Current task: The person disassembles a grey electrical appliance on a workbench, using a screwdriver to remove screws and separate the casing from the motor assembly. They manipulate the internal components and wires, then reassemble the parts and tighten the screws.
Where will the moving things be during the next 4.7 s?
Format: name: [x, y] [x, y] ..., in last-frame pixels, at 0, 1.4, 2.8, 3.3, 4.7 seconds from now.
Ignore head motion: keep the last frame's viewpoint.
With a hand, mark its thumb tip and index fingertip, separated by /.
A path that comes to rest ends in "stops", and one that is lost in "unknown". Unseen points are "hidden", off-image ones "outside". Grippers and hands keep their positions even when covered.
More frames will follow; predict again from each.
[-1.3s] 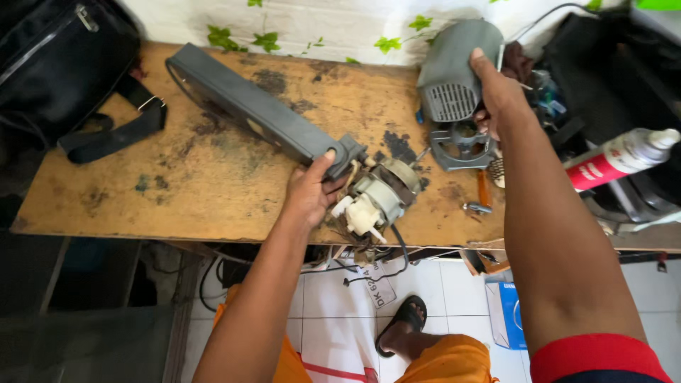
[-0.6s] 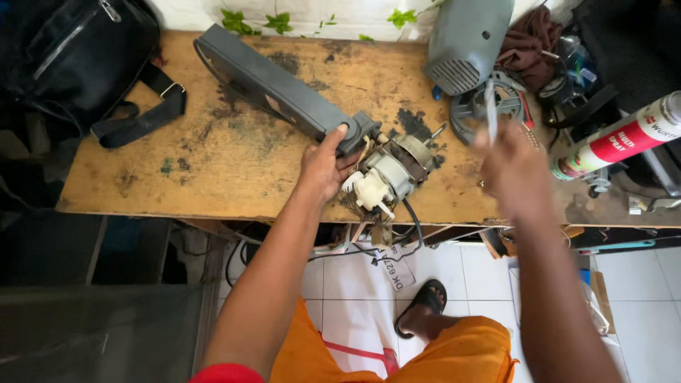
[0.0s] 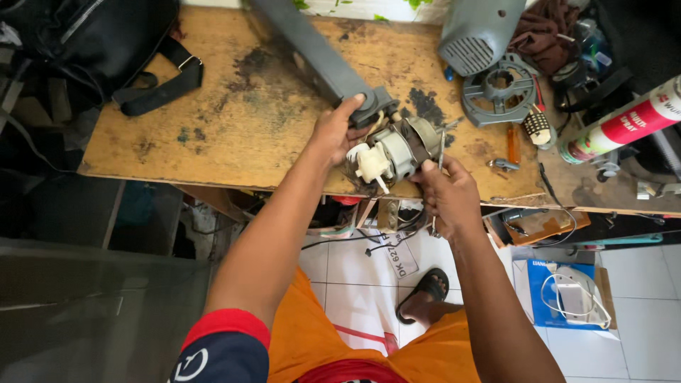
grey fan stand with attached motor: [340, 83] [344, 83] [348, 86] [336, 97] [325, 92]
metal screwdriver shaft: [441, 160] [439, 158] [437, 150] [413, 170] [437, 130]
left hand: [365, 98]/[359, 111] [327, 213]/[325, 209] [378, 156]/[359, 142] [350, 158]/[334, 148] [344, 106]/[330, 116]
right hand: [427, 167]/[431, 163] [423, 163]/[429, 163] [427, 162]/[424, 170] [399, 183]/[399, 186] [434, 146]/[426, 156]

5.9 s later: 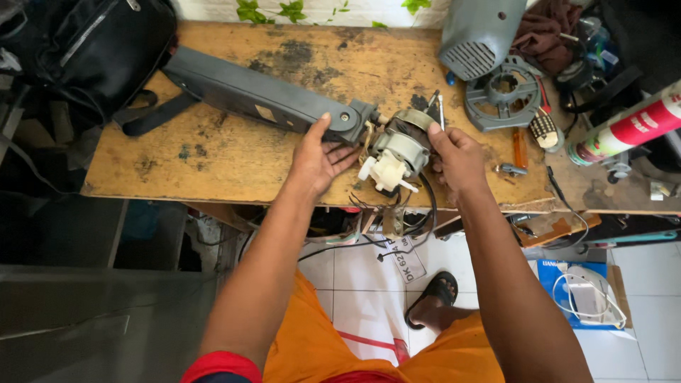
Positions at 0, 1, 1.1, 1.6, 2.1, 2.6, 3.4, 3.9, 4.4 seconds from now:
grey fan stand with attached motor: [317, 111] [328, 100] stops
metal screwdriver shaft: [442, 119] [474, 219] [477, 223] [430, 263] [399, 275] [396, 274] [395, 281] [394, 286] [366, 211]
stars-and-stripes screwdriver handle: [543, 128] [543, 128] [543, 128] [543, 128] [543, 128] [543, 128] [542, 128] [551, 132] [518, 281]
left hand: [328, 121]/[331, 131] [330, 118]/[338, 140] [329, 127]/[330, 141] [417, 295]/[427, 272] [384, 306]/[388, 302] [382, 303]/[390, 297] [392, 306]/[391, 300] [402, 306]/[392, 302] [389, 237]/[382, 222]
right hand: [436, 132]/[434, 146] [475, 222]/[470, 210] [477, 227]/[473, 215] [430, 273]/[425, 266] [544, 190]/[537, 177] [507, 177]/[508, 169] [543, 154]/[561, 137] [557, 151]/[578, 150] [539, 316]/[526, 277]

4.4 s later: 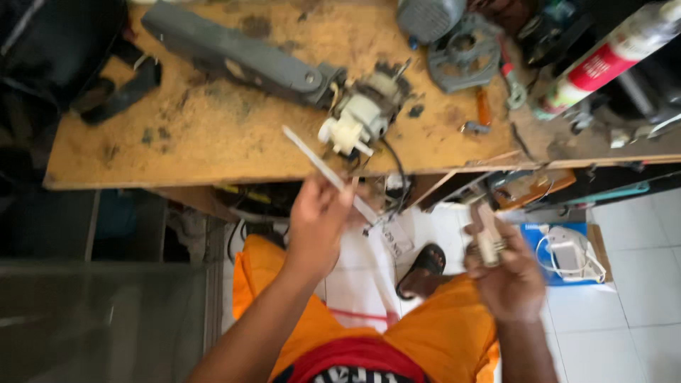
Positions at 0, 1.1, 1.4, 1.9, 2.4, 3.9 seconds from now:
metal screwdriver shaft: [328, 173] [374, 201] [389, 229] [387, 232] [393, 237] [313, 60]
stars-and-stripes screwdriver handle: [487, 234] [462, 248] [467, 244] [466, 248] [462, 251] [394, 27]
left hand: [351, 196]/[346, 184] [342, 227]/[360, 206] [339, 238]/[363, 227] [328, 235]/[357, 227] [356, 237]/[379, 233] [316, 98]/[308, 75]
right hand: [504, 261]/[491, 227] [484, 269]/[473, 244] [484, 260]/[477, 237] [484, 261]/[478, 239] [467, 262]/[468, 247] [372, 42]/[393, 2]

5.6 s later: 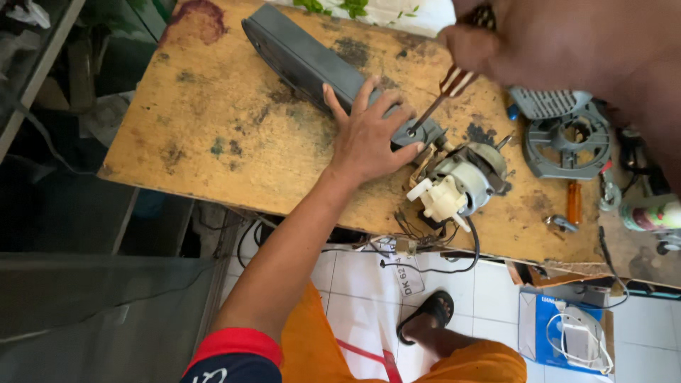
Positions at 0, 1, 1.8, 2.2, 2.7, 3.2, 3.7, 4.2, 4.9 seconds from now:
metal screwdriver shaft: [428, 113] [425, 112] [416, 125] [422, 122] [415, 125] [416, 128] [413, 128] [419, 124] [412, 131]
stars-and-stripes screwdriver handle: [466, 64] [465, 49] [485, 46] [506, 39] [479, 40] [498, 47] [488, 49] [506, 42] [499, 55]
right hand: [453, 40]/[466, 23] [448, 31]/[494, 8] [458, 18]/[478, 10] [430, 79]/[456, 50] [423, 108]/[431, 93] [415, 109]/[431, 108] [418, 117]/[427, 105] [435, 118]/[437, 79] [418, 118]/[423, 95]

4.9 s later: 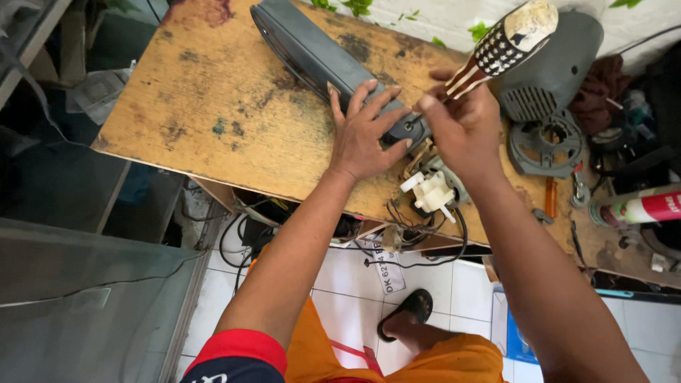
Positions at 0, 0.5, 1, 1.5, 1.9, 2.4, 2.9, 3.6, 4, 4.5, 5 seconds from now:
metal screwdriver shaft: [418, 117] [424, 117] [421, 116] [421, 115] [420, 115] [455, 185] [479, 235] [481, 236] [489, 236] [514, 121] [538, 230]
stars-and-stripes screwdriver handle: [502, 49] [525, 58] [502, 46] [505, 35] [496, 37] [597, 68] [505, 136] [499, 130] [501, 130] [664, 53] [602, 98]
left hand: [412, 143]/[413, 115] [413, 143]/[413, 117] [411, 149]/[411, 118] [411, 149]/[409, 119] [411, 150]/[411, 119] [409, 142]/[405, 109] [406, 120]/[375, 123] [402, 118]/[371, 118] [395, 110]/[380, 117] [395, 118]/[372, 120] [389, 118]/[381, 117]
right hand: [425, 105]/[431, 83] [439, 111]/[485, 50] [427, 102]/[430, 84] [437, 101]/[441, 64] [428, 102]/[430, 92] [537, 149]/[533, 133] [468, 165]/[483, 169] [463, 168]/[480, 168] [465, 164]/[480, 163] [560, 98]/[589, 82] [550, 151]/[562, 145]

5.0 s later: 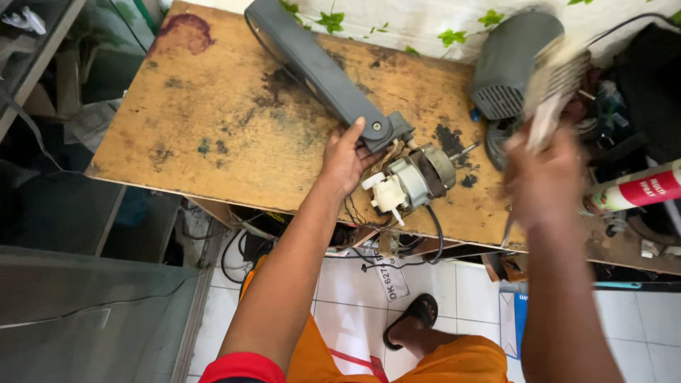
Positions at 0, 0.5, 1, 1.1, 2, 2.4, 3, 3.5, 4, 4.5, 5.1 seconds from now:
grey fan stand with attached motor: [361, 111] [364, 106] [373, 81] [366, 81] [359, 106] [356, 109] [360, 110] [355, 112] [358, 112] [350, 100] [352, 97]
metal screwdriver shaft: [510, 223] [464, 251] [517, 124] [506, 137] [510, 206] [497, 203] [472, 197] [432, 152] [409, 140] [438, 151] [454, 146]
stars-and-stripes screwdriver handle: [553, 94] [471, 144] [465, 145] [439, 172] [398, 237] [463, 228] [575, 208] [533, 155] [509, 125] [343, 120] [332, 132]
left hand: [363, 127]/[359, 127] [364, 124]/[359, 131] [353, 76]/[384, 82] [345, 81]/[377, 84] [338, 110]/[366, 106] [331, 115]/[368, 109] [336, 116]/[369, 108] [329, 118]/[369, 111] [333, 118]/[369, 113] [326, 113]/[357, 112] [376, 123]/[405, 125]
right hand: [512, 147]/[524, 140] [438, 180]/[461, 189] [449, 176]/[500, 132] [445, 180]/[485, 138] [418, 223]/[430, 218] [481, 232]/[475, 210] [554, 214]/[560, 197] [489, 150]/[504, 143] [453, 132]/[465, 121] [358, 160]/[372, 140] [364, 149]/[362, 146]

